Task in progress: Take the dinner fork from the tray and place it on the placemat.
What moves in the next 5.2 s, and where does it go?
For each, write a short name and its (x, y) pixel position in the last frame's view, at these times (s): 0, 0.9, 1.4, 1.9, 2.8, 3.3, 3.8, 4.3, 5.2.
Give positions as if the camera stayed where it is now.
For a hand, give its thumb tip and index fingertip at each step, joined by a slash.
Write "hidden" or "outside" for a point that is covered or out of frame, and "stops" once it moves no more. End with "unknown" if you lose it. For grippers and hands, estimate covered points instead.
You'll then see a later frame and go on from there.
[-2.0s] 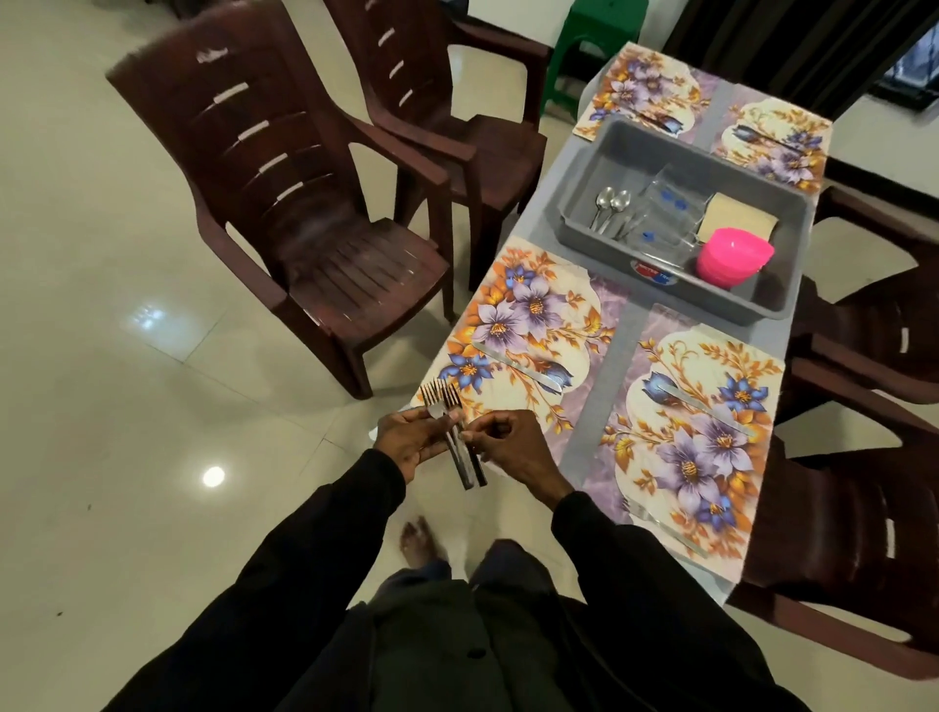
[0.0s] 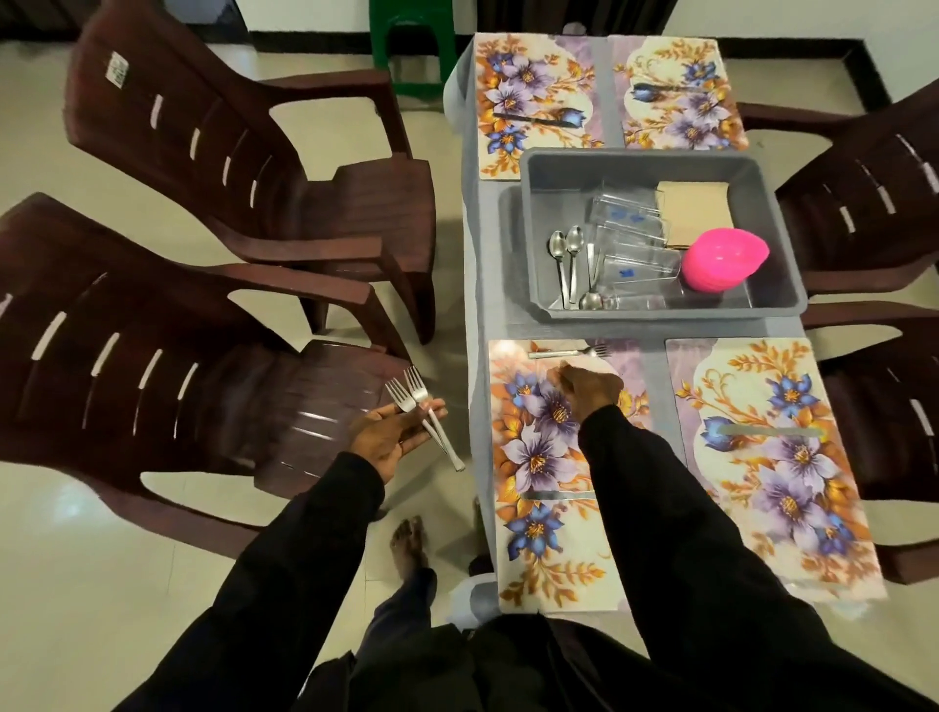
silver dinner fork: (434, 417) (302, 513) outside outside outside outside outside outside outside
silver dinner fork: (423, 421) (292, 530) outside outside outside outside outside outside outside
left hand: (427, 405)/(432, 401) (283, 520)/(301, 500) outside outside outside outside outside outside outside
right hand: (554, 378)/(553, 385) (298, 535)/(307, 521) (12, 525)/outside outside outside outside outside outside outside

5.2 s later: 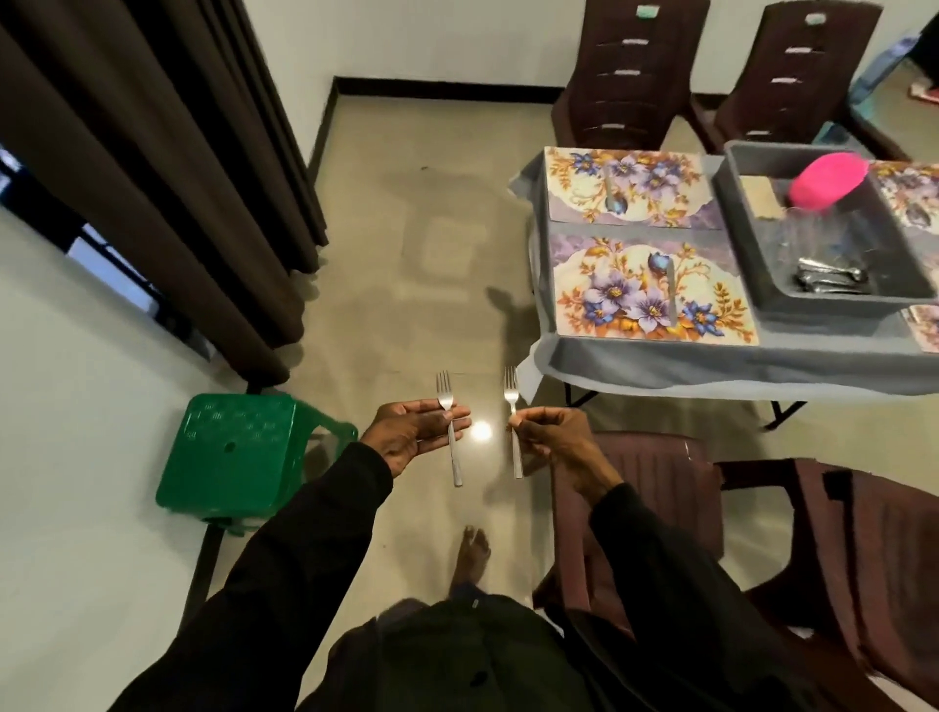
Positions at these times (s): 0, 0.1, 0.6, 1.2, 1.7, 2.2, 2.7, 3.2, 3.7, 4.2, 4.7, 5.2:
silver dinner fork: (514, 420) (520, 389) (550, 291) (576, 272) (568, 276) (568, 271) hidden hidden hidden hidden (591, 217) (591, 217)
silver dinner fork: (450, 427) (460, 392) (492, 273) (514, 235) (499, 232) (495, 215) (495, 158) (518, 116) (581, 103) (655, 143) (689, 180) (697, 196)
left hand: (452, 423)/(453, 410) (462, 387)/(462, 377) (495, 261)/(498, 263) (517, 224)/(520, 229) (501, 223)/(504, 225) (499, 202)/(500, 208) (495, 144)/(502, 152) (517, 97)/(523, 105) (584, 86)/(591, 92) (645, 83)/(650, 92) (691, 82)/(690, 98) (706, 78)/(702, 99)
right hand: (512, 424)/(512, 424) (518, 391)/(518, 391) (547, 289)/(548, 293) (575, 275)/(577, 272) (574, 281)/(567, 279) (576, 271)/(573, 271) (512, 158)/(510, 169) (516, 117)/(518, 122) (578, 100)/(578, 101) (649, 142)/(651, 135) (683, 172)/(688, 174) (694, 180)/(686, 192)

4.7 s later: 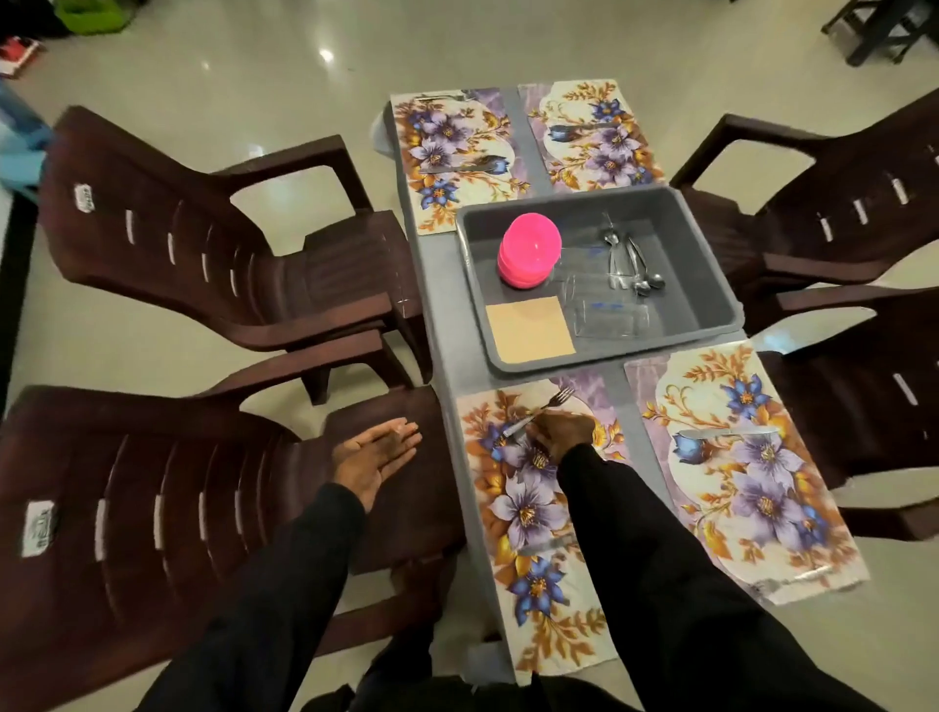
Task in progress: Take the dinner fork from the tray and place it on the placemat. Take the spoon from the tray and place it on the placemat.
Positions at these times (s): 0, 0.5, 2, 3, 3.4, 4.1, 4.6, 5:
silver dinner fork: (538, 411) (535, 395) stops
left hand: (401, 430)/(405, 424) (394, 405)/(399, 401) (551, 373)/(556, 376) (507, 304)/(510, 313) (523, 293)/(525, 297) (543, 281)/(546, 289) (548, 289)/(550, 294) (560, 291)/(559, 297)
right hand: (535, 423)/(542, 416) (521, 402)/(532, 410) (642, 362)/(640, 365) (598, 290)/(596, 294) (622, 268)/(620, 268) (609, 264)/(644, 253) (619, 262)/(628, 261) (634, 275)/(645, 274)

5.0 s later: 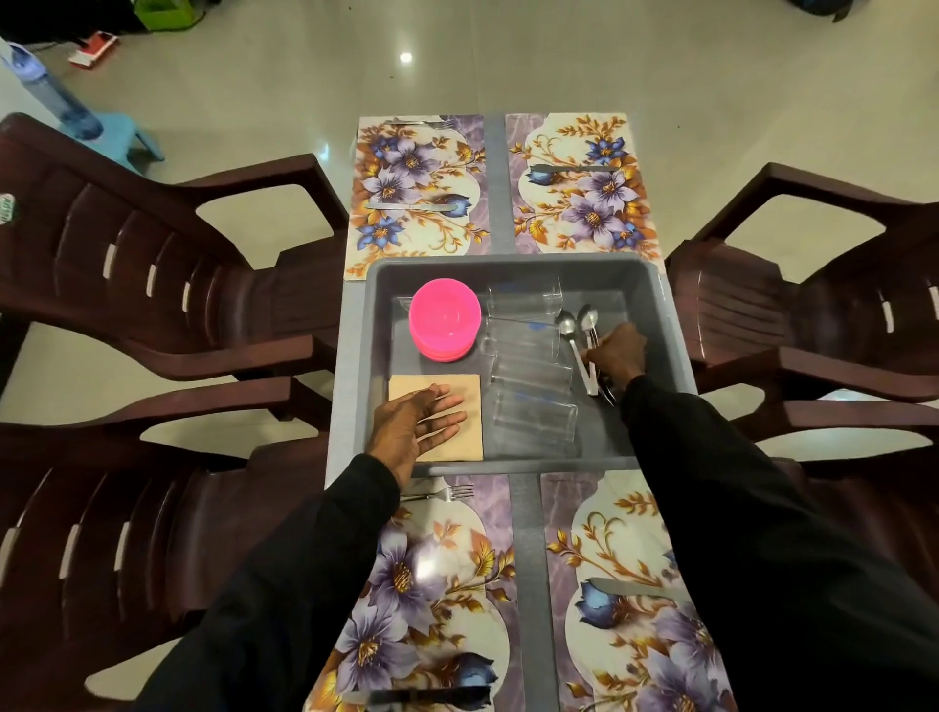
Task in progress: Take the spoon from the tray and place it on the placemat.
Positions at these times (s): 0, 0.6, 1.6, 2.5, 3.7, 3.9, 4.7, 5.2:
silver spoon: hidden hidden (573, 428) outside outside outside outside outside
silver spoon: hidden hidden (566, 419) outside outside outside outside outside
silver spoon: hidden hidden (552, 388) (411, 667) outside outside outside outside
silver spoon: hidden hidden (542, 393) (394, 670) outside outside outside outside
left hand: (439, 391)/(449, 393) (439, 403)/(450, 405) (516, 411)/(524, 408) (413, 666)/(435, 657) outside outside outside outside
right hand: (584, 362)/(598, 363) (582, 360)/(587, 365) (554, 403)/(572, 410) (450, 669)/(485, 684) outside outside outside outside/(719, 705)

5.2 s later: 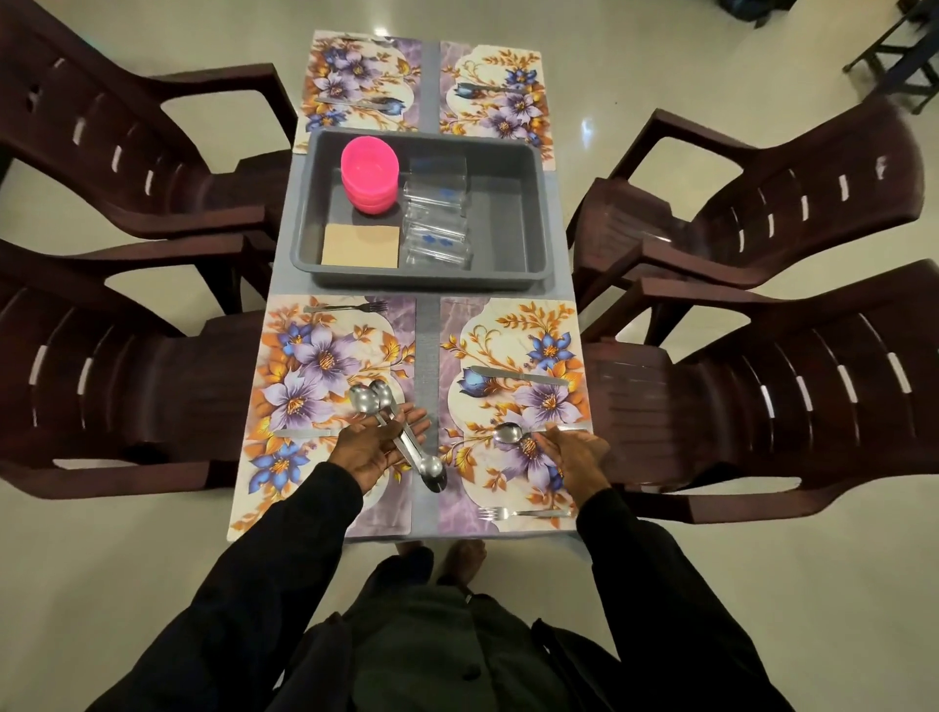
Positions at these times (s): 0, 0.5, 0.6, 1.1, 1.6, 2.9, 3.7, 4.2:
silver spoon: (541, 433) (521, 434) (520, 432) (509, 431) (538, 389) (517, 358) (524, 362) (524, 362)
silver spoon: (420, 452) (406, 441) (407, 436) (424, 433) (451, 437) (444, 443) (349, 481) (280, 503)
silver spoon: (398, 421) (388, 411) (388, 406) (407, 406) (427, 410) (416, 418) (328, 446) (247, 475)
silver spoon: (387, 424) (378, 413) (378, 410) (398, 407) (418, 414) (409, 423) (316, 452) (234, 483)
left hand: (406, 422)/(415, 409) (397, 413)/(406, 403) (398, 411)/(408, 399) (415, 406)/(423, 394) (437, 411)/(440, 398) (426, 414)/(429, 403) (331, 451)/(346, 436) (253, 476)/(261, 469)
right hand: (544, 430)/(546, 432) (522, 432)/(516, 440) (523, 432)/(525, 446) (522, 437)/(517, 440) (558, 392)/(552, 400) (527, 354)/(528, 352) (339, 461)/(342, 458) (270, 480)/(267, 473)

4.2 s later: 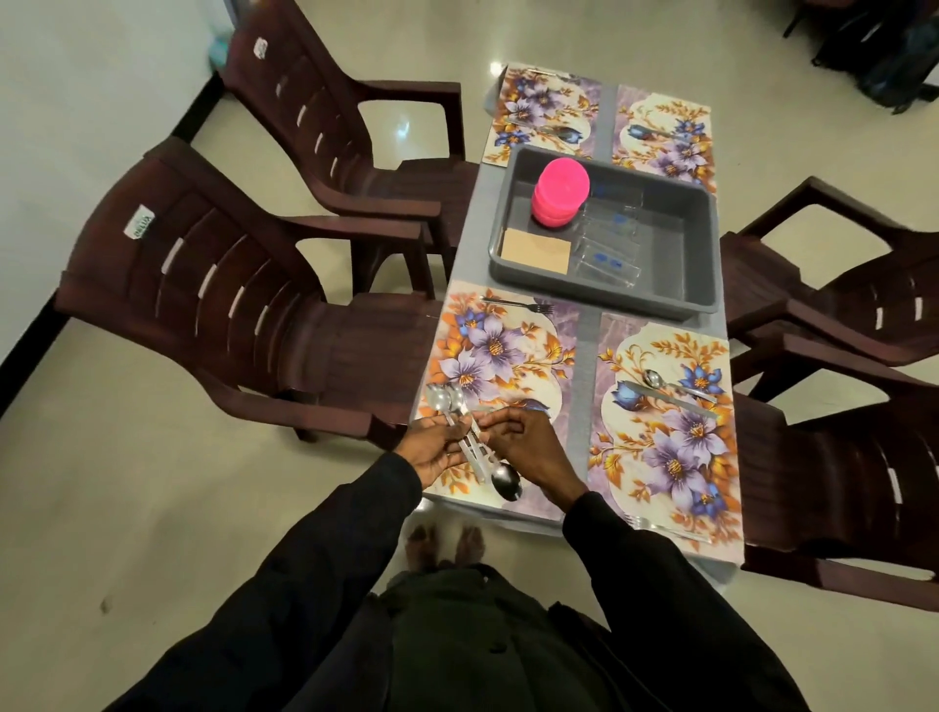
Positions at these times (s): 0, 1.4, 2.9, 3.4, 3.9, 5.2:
silver spoon: (491, 458) (464, 400) (480, 404) (484, 411) (478, 406) (227, 320)
silver spoon: (468, 427) (350, 349) (354, 315) (347, 303) (345, 304) (123, 264)
silver spoon: (456, 432) (337, 345) (346, 309) (339, 296) (337, 298) (93, 267)
left hand: (471, 429)/(482, 425) (352, 339)/(367, 339) (359, 307)/(372, 317) (353, 296)/(366, 304) (350, 295)/(364, 305) (97, 260)/(136, 277)
right hand: (486, 436)/(483, 430) (484, 416)/(483, 414) (494, 418)/(500, 442) (491, 420)/(499, 443) (488, 423)/(496, 439) (126, 232)/(135, 252)

